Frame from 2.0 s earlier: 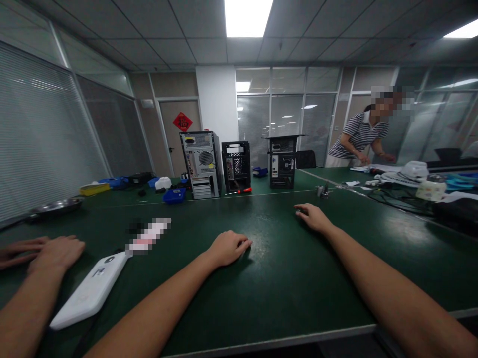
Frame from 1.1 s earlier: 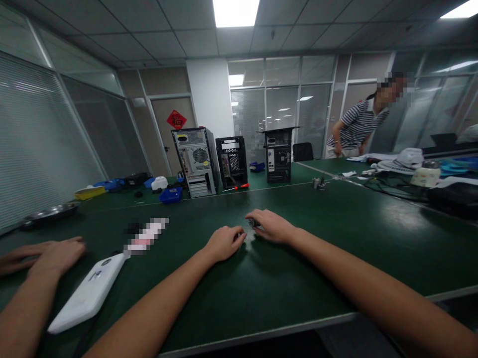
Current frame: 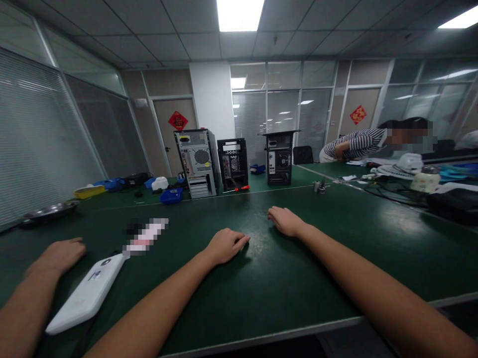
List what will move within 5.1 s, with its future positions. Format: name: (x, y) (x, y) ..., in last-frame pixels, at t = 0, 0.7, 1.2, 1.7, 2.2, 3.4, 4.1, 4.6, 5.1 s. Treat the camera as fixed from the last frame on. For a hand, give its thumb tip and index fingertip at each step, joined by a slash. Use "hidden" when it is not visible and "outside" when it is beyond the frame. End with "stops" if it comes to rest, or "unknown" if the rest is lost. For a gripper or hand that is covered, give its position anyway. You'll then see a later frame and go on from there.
small metal part: (263, 221) (290, 214) (306, 209) (306, 209) hidden (249, 234) (255, 220) (249, 233) hidden
left hand: (250, 238)/(242, 249) (250, 238)/(242, 249) (249, 239)/(241, 249) (250, 238)/(243, 249) (250, 239)/(243, 249) (248, 238)/(247, 240) (245, 235)/(247, 233) (247, 236)/(242, 246) (248, 237)/(250, 239)
right hand: (269, 218)/(269, 219) (299, 203)/(297, 205) (306, 200)/(305, 197) (303, 205)/(304, 205) (303, 206)/(306, 207) (253, 238)/(247, 233) (258, 227)/(249, 218) (246, 239)/(245, 235) (291, 205)/(290, 207)

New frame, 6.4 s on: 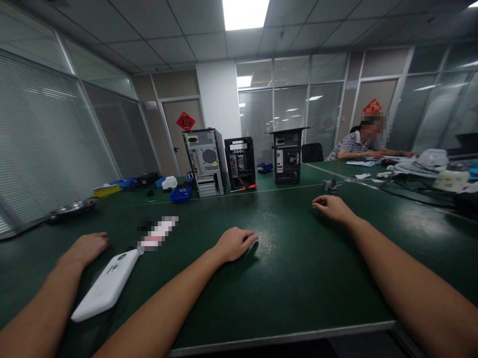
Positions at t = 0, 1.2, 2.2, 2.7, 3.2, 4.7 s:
small metal part: (316, 210) hidden (257, 234) (258, 231) (255, 231) hidden
right hand: (314, 205)/(313, 204) (316, 206)/(315, 206) (257, 240)/(248, 233) (260, 239)/(252, 233) (257, 240)/(251, 233) (328, 191)/(323, 198)

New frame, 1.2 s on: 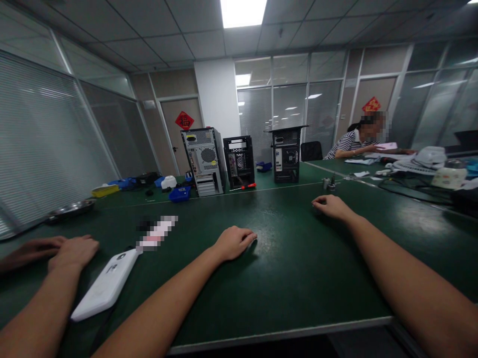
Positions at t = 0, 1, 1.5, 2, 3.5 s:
right hand: (314, 204)/(313, 204) (256, 239)/(247, 231) (258, 237)/(251, 231) (255, 239)/(250, 232) (326, 189)/(322, 196)

